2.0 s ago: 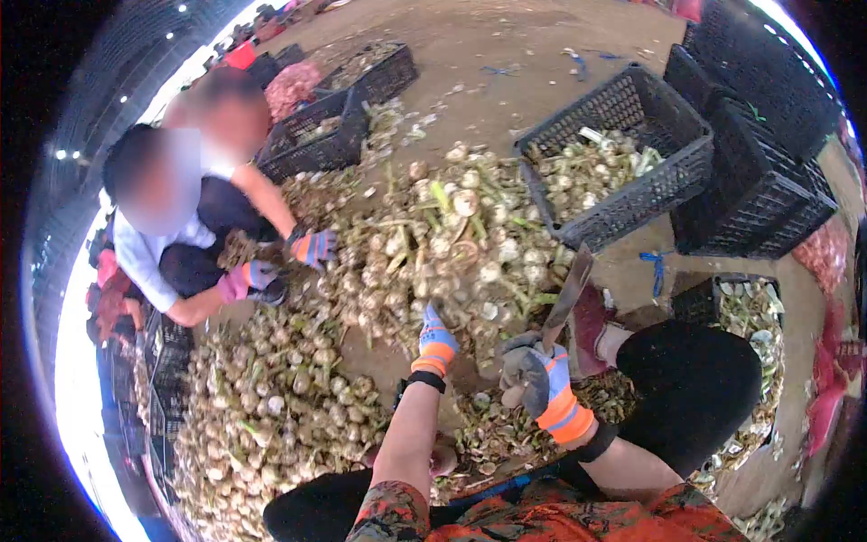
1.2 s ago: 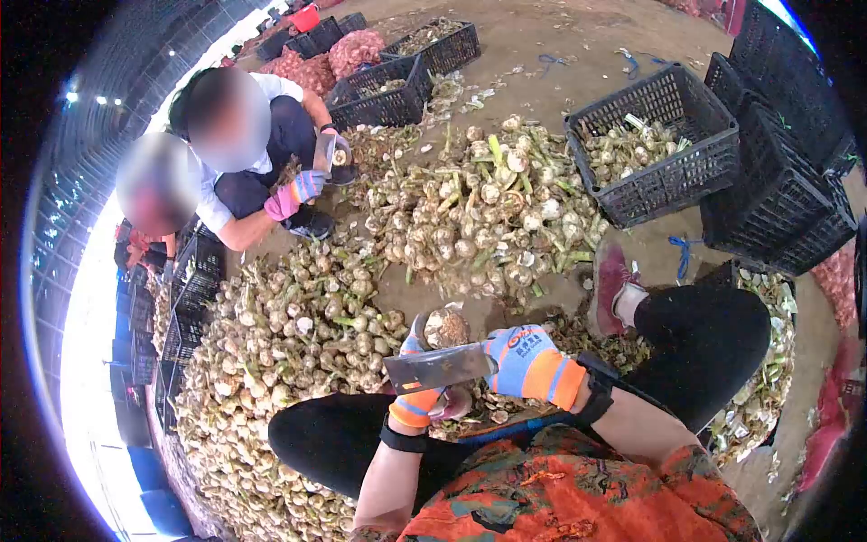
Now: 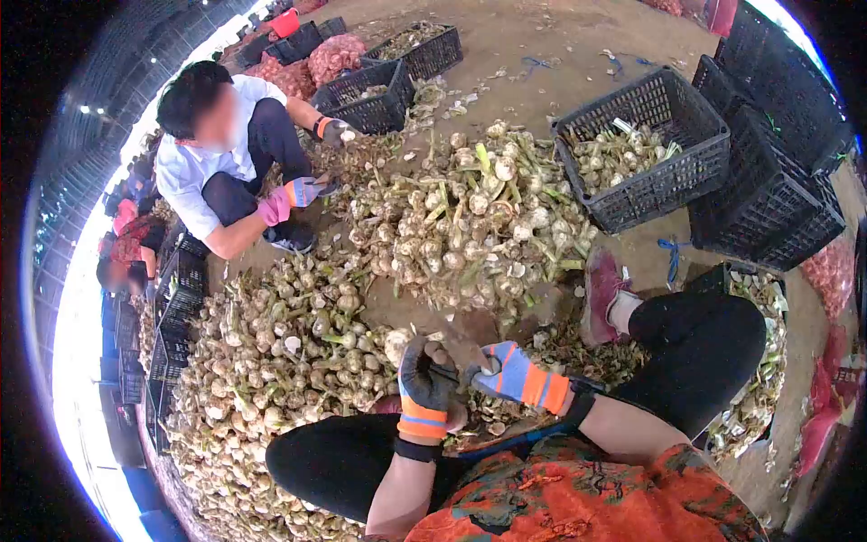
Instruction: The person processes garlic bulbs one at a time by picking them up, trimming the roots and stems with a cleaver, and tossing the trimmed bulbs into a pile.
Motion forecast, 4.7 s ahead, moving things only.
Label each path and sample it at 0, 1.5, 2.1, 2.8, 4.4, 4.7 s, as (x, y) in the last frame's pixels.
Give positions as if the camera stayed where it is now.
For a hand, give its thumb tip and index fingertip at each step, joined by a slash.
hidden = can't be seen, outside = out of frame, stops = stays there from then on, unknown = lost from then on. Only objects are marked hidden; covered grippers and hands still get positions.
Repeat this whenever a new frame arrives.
steel cleaver: (458, 356) (610, 235) (453, 372) (495, 316) (604, 249) (513, 293)
garlic bulb: hidden (464, 256) (455, 345) (458, 366) hidden hidden
large garlic bulb: hidden hidden hidden hidden (535, 309) (484, 294)
left hand: (411, 343)/(422, 336) (455, 254)/(479, 253) (461, 348)/(448, 328) (470, 379)/(449, 350) (517, 297)/(515, 294) (482, 312)/(482, 290)
right hand: (471, 378)/(471, 364) (558, 283)/(552, 278) (502, 383)/(503, 366) (512, 358)/(519, 344) (566, 282)/(562, 285) (512, 300)/(507, 284)

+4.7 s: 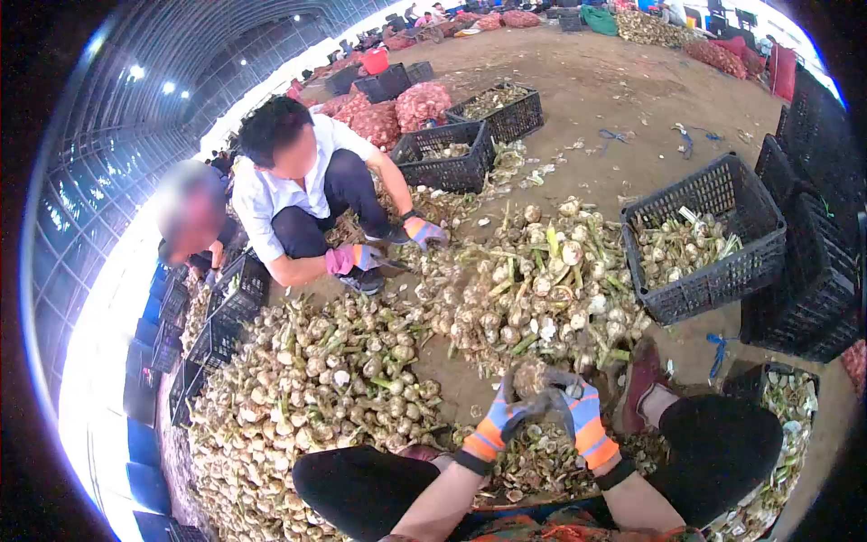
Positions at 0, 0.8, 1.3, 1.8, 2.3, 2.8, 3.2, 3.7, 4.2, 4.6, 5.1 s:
steel cleaver: (555, 383) (467, 452) (476, 439) (484, 437) (481, 447) (481, 454) (486, 456) (471, 475) (491, 447) (498, 438) (481, 445)
large garlic bulb: (530, 378) (472, 416) (477, 421) (481, 420) (477, 411) (482, 420) (491, 432) (484, 441) (476, 426) (487, 445) (433, 412)
left hand: (524, 395)/(529, 373) (459, 415)/(461, 398) (495, 436)/(471, 407) (496, 432)/(483, 405) (445, 401)/(473, 395) (467, 441)/(466, 410) (495, 454)/(482, 415) (491, 461)/(486, 418) (475, 443)/(482, 417) (490, 463)/(497, 434) (413, 410)/(441, 400)
right hand: (553, 389)/(551, 374) (501, 469)/(507, 447) (510, 459)/(516, 438) (515, 451)/(518, 432) (509, 469)/(520, 450) (521, 470)/(530, 449) (525, 468)/(531, 446) (522, 469)/(533, 452) (522, 451)/(528, 437) (536, 449)/(546, 434) (495, 459)/(495, 444)

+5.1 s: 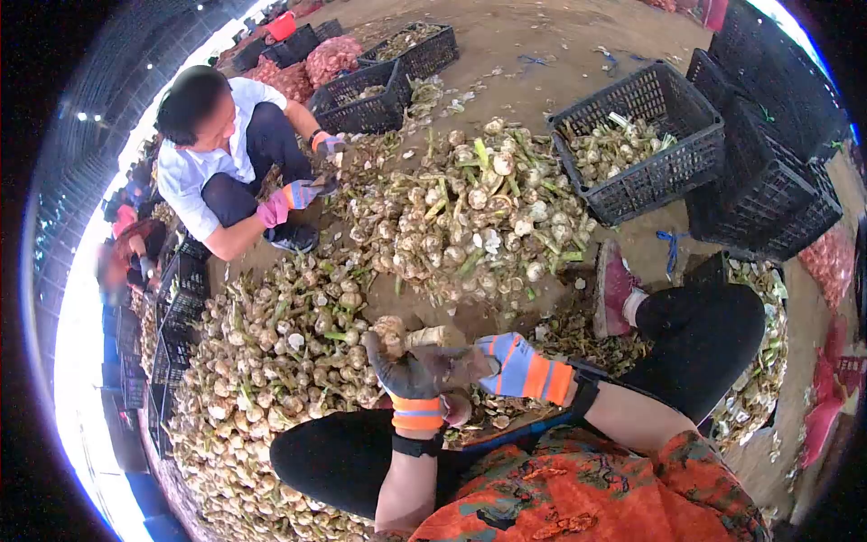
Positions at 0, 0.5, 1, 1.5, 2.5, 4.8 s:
steel cleaver: (454, 363) (452, 352) (571, 236) (550, 230) (462, 375) (521, 252)
large garlic bulb: (393, 337) (411, 341) (261, 372) hidden hidden hidden
garlic bulb: hidden hidden hidden (412, 256) (458, 344) hidden
left hand: (372, 340)/(398, 321) (391, 344)/(410, 324) (260, 378)/(265, 356) (401, 249)/(405, 246) (442, 346)/(458, 330) (390, 305)/(393, 300)
right hand: (472, 375)/(468, 359) (475, 360)/(476, 341) (535, 276)/(530, 274) (507, 276)/(506, 277) (504, 387)/(506, 364) (490, 295)/(489, 298)

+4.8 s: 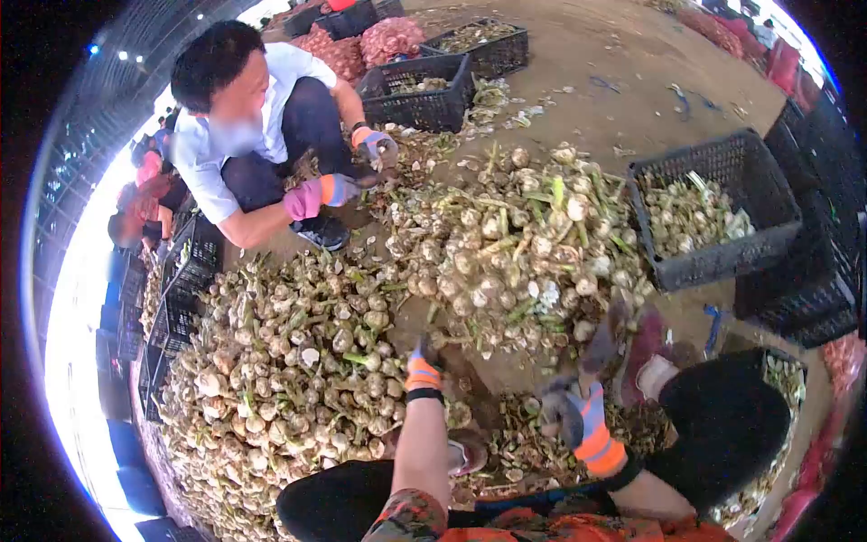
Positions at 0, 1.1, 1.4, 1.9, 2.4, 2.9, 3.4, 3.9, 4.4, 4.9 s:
steel cleaver: (601, 346) (481, 468) (480, 471) (568, 367) (509, 426) (696, 346) (706, 341) (639, 366) (487, 479) (518, 424)
garlic bulb: (436, 343) (490, 439) (496, 458) (493, 458) (476, 439) hidden hidden hidden hidden hidden
garlic bulb: hidden hidden hidden hidden hidden hidden (591, 287) (528, 335) (504, 455) (495, 446)
left hand: (422, 341)/(426, 333) (509, 451)/(488, 419) (513, 470)/(492, 442) (509, 458)/(482, 429) (460, 422)/(466, 433) (379, 379)/(390, 364) (604, 300)/(571, 285) (541, 353)/(533, 328) (524, 467)/(508, 435) (506, 456)/(496, 436)
right hand: (558, 388)/(554, 389) (530, 485)/(538, 460) (525, 486)/(530, 461) (566, 399)/(575, 396) (516, 448)/(514, 439) (651, 363)/(638, 364) (637, 380)/(630, 381) (620, 394)/(615, 398) (539, 493)/(546, 469) (547, 448)/(557, 428)

